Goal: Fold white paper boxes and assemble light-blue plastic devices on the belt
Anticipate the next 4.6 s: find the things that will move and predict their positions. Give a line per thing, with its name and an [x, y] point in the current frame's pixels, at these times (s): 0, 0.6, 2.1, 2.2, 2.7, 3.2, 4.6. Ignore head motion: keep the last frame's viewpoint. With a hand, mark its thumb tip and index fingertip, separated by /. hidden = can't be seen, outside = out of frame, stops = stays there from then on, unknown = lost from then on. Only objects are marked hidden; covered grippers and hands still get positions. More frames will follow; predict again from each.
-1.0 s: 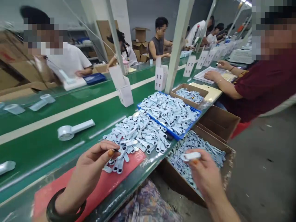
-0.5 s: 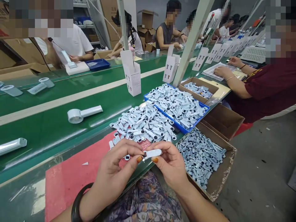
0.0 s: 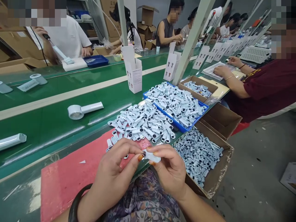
light-blue handheld fan body: [84, 110] [84, 110] [84, 110] [84, 110] [84, 110] [102, 104] [67, 201]
light-blue cover plate: [152, 156] [163, 152] [154, 153] [149, 154] [126, 153] [112, 160] [89, 187]
small black oval sticker: [143, 154] [150, 150] [146, 152] [141, 153] [122, 154] hidden hidden
left hand: [139, 156]/[143, 158] [146, 150]/[147, 155] [149, 152]/[148, 148] [142, 152]/[141, 150] [105, 129]/[112, 128] [108, 107]/[104, 104] [80, 201]/[85, 184]
right hand: [152, 159]/[153, 155] [165, 157]/[170, 155] [155, 157]/[159, 153] [149, 157]/[153, 155] [135, 154]/[131, 152] [107, 166]/[110, 162] [91, 195]/[85, 179]

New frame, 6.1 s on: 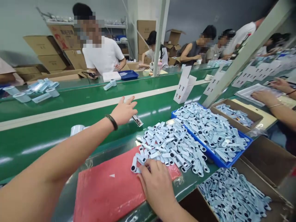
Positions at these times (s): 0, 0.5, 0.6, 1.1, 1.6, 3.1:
light-blue handheld fan body: [135, 118] [141, 115] stops
light-blue handheld fan body: [80, 130] [92, 131] [94, 131] [111, 188] [108, 200] [117, 221]
light-blue cover plate: hidden [140, 187] [142, 184] [138, 196] [126, 194] [124, 208]
right hand: [141, 174]/[139, 167] [147, 187]/[142, 183] [146, 187]/[142, 185] [146, 201]/[141, 195] [132, 199]/[129, 193] [127, 214]/[121, 197]

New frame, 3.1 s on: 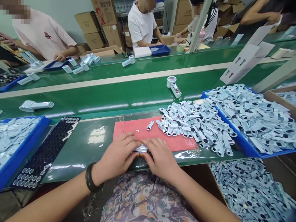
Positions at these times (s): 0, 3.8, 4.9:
light-blue handheld fan body: [138, 149] [159, 86] [159, 86]
light-blue handheld fan body: [36, 106] [142, 128] [132, 140]
light-blue cover plate: [150, 125] [141, 136] [136, 141]
right hand: [144, 152]/[141, 142] [138, 136]/[139, 130] [140, 143]/[136, 135]

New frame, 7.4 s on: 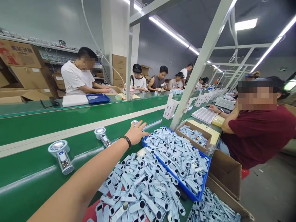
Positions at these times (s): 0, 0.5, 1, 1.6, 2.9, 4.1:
light-blue handheld fan body: [136, 126] [134, 122] [139, 134] stops
left hand: [137, 135]/[148, 135] [135, 132]/[143, 132] outside outside unknown

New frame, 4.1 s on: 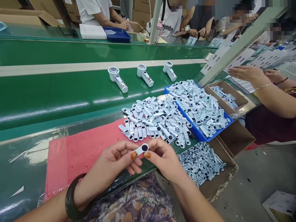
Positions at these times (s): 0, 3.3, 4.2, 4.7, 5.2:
light-blue cover plate: [141, 150] [90, 171] outside outside outside
right hand: [144, 154]/[146, 151] [74, 194]/[81, 178] outside outside outside

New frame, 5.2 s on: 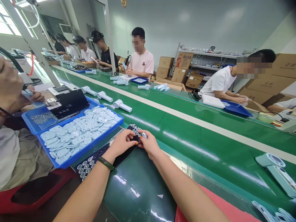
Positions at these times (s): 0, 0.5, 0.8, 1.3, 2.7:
light-blue cover plate: [144, 136] [144, 137] [148, 137] [218, 195] outside
small black oval sticker: hidden hidden [134, 136] [178, 170] outside
left hand: [136, 142]/[135, 137] [138, 140]/[135, 142] [137, 135]/[134, 137] [177, 170]/[173, 169] outside
right hand: [140, 137]/[137, 131] [139, 137]/[137, 132] [144, 136]/[143, 132] [221, 193]/[204, 174] outside/[236, 207]

